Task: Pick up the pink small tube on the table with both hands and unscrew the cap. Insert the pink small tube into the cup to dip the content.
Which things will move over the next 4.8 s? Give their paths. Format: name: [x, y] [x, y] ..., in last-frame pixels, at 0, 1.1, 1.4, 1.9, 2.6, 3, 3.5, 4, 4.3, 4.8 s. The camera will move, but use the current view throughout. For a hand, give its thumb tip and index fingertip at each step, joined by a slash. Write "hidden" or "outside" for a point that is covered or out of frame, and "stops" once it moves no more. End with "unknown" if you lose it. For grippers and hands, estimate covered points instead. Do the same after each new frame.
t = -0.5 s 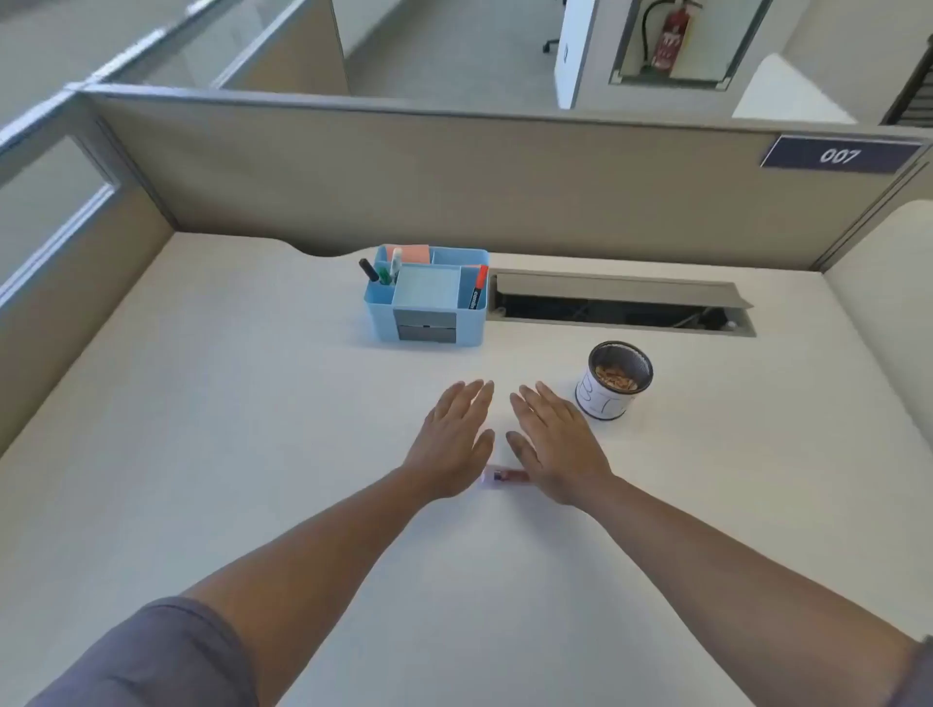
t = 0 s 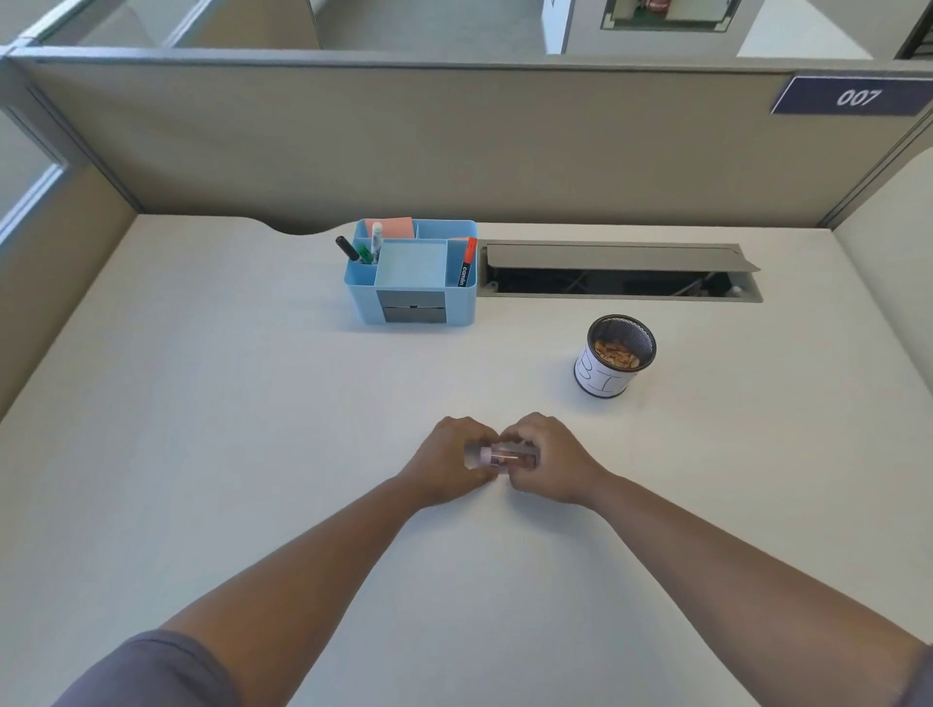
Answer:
small pink translucent tube: [512, 455] [502, 426] [506, 428] [508, 431] [509, 426] [515, 425] [579, 393] [649, 359] [651, 352] [645, 340]
small pink tube cap: [485, 455] [490, 419] [493, 421] [495, 422] [491, 409] [494, 400] [500, 408] stops
left hand: [497, 471]/[497, 444] [494, 430]/[493, 414] [492, 432]/[490, 416] [496, 430]/[495, 418] [492, 419]/[490, 406] [499, 404]/[494, 397] [503, 407]/[501, 409] stops
right hand: [510, 474]/[501, 451] [509, 442]/[504, 428] [512, 444]/[505, 430] [512, 444]/[507, 431] [516, 447]/[512, 430] [516, 448]/[514, 432] [573, 403]/[573, 401] [647, 370]/[653, 345] [648, 361]/[658, 338] [642, 350]/[651, 339]

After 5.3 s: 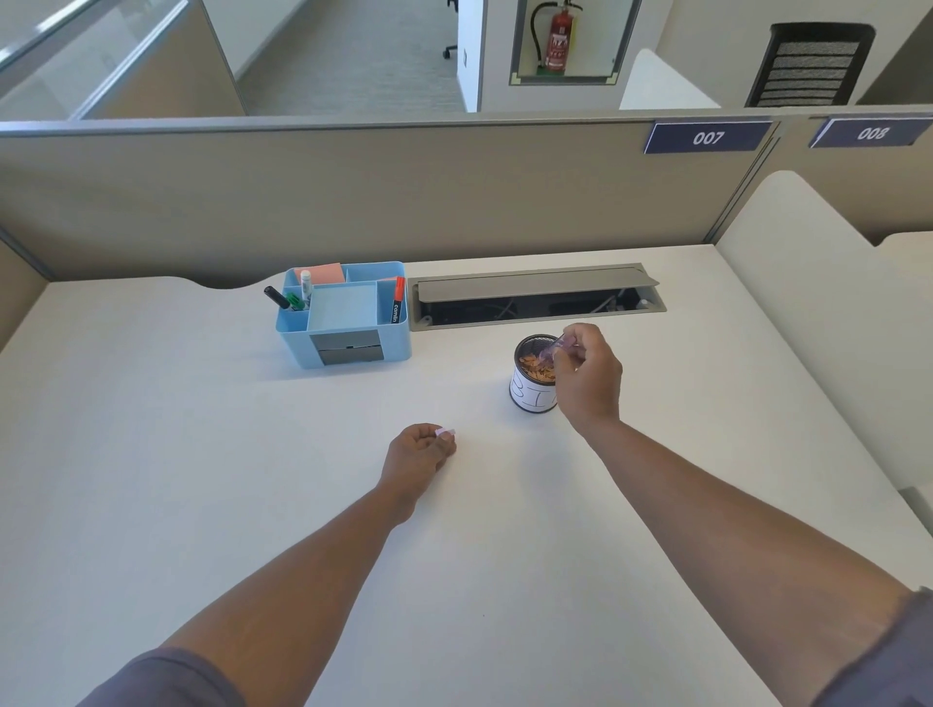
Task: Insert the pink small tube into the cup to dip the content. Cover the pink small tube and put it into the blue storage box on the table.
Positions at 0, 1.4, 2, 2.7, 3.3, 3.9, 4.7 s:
small pink translucent tube: [558, 350] [498, 399] [457, 424] [458, 423] [453, 423] [422, 412] [364, 320]
small pink tube cap: [445, 433] [447, 406] [428, 423] [428, 425] [427, 422] [396, 412] [339, 320]
left hand: [447, 433]/[445, 437] [448, 410]/[442, 397] [426, 430]/[425, 413] [426, 429]/[428, 411] [425, 422]/[427, 408] [393, 414]/[397, 399] [353, 412]/[354, 388]
right hand: [564, 355]/[563, 339] [515, 405]/[521, 392] [472, 427]/[475, 415] [478, 399]/[476, 436] [468, 402]/[469, 436] [435, 420]/[436, 409] [373, 325]/[370, 313]

